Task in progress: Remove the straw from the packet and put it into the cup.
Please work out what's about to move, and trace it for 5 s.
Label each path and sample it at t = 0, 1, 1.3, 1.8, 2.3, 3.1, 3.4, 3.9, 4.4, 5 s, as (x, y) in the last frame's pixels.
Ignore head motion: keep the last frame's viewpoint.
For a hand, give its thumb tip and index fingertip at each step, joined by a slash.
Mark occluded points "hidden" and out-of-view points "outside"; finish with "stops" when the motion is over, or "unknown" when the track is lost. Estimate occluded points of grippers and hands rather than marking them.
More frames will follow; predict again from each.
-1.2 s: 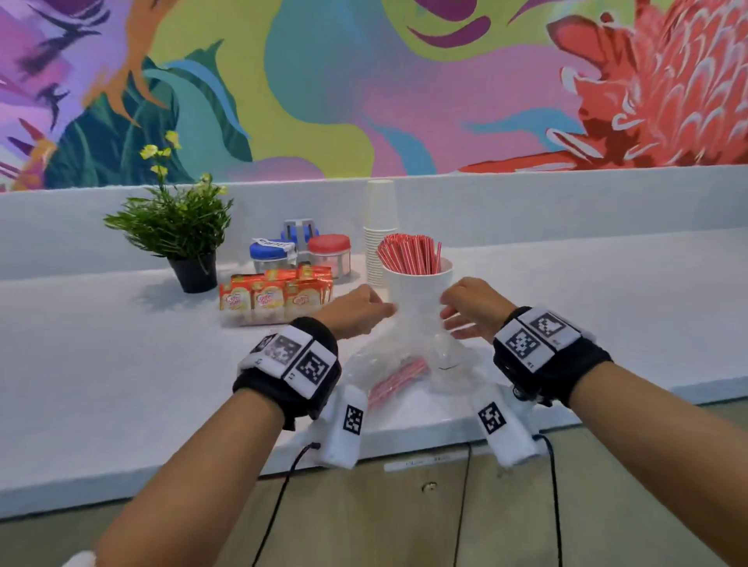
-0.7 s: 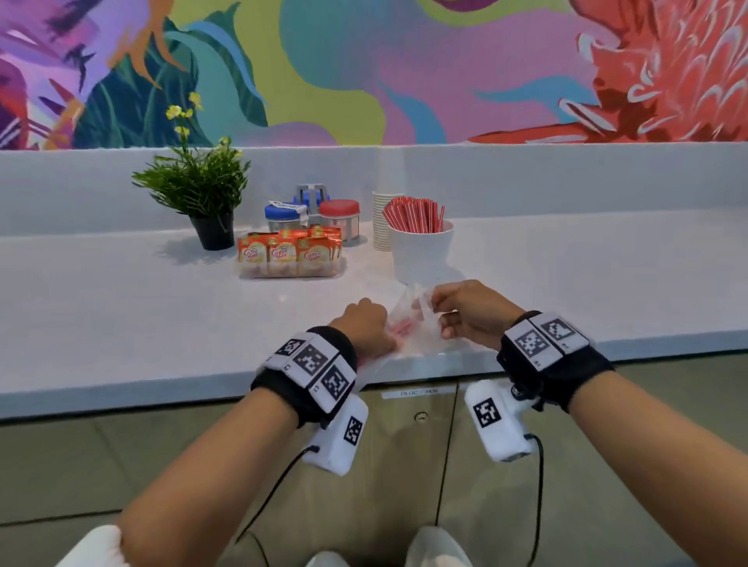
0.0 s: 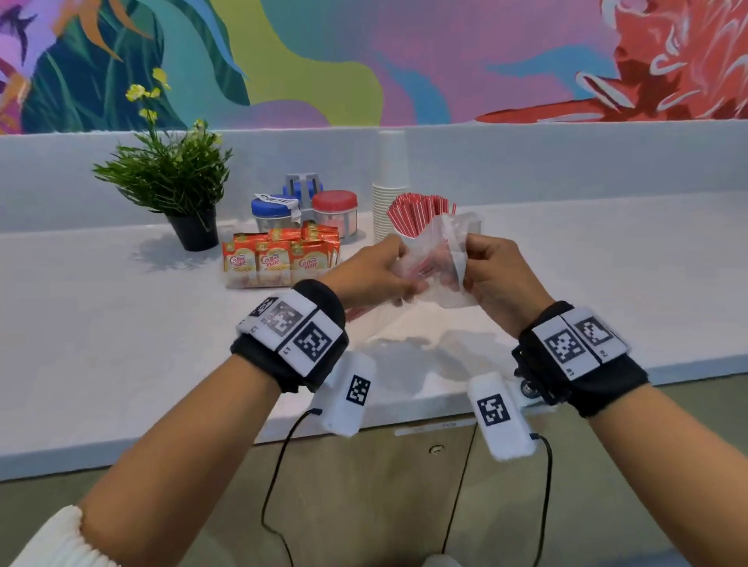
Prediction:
clear plastic packet: (435, 264) (393, 202) (430, 241) (490, 269) (490, 269) hidden hidden hidden hidden hidden
small bunch of red straws: (423, 269) (428, 207) (502, 211) (539, 176) (499, 257) (415, 216) hidden hidden hidden hidden
left hand: (425, 279)/(416, 261) (383, 208)/(386, 222) (399, 262)/(401, 240) (428, 299)/(449, 299) (449, 267)/(448, 259) (392, 203)/(387, 202) (388, 198)/(400, 199) (409, 213)/(398, 198) (397, 210)/(398, 187) (389, 225)/(404, 187)
right hand: (432, 259)/(427, 256) (426, 208)/(412, 189) (507, 195)/(496, 201) (530, 160)/(529, 177) (488, 251)/(496, 257) (407, 222)/(412, 224) (410, 242)/(420, 242) (448, 202)/(452, 192) (404, 237)/(423, 189) (402, 234)/(416, 192)

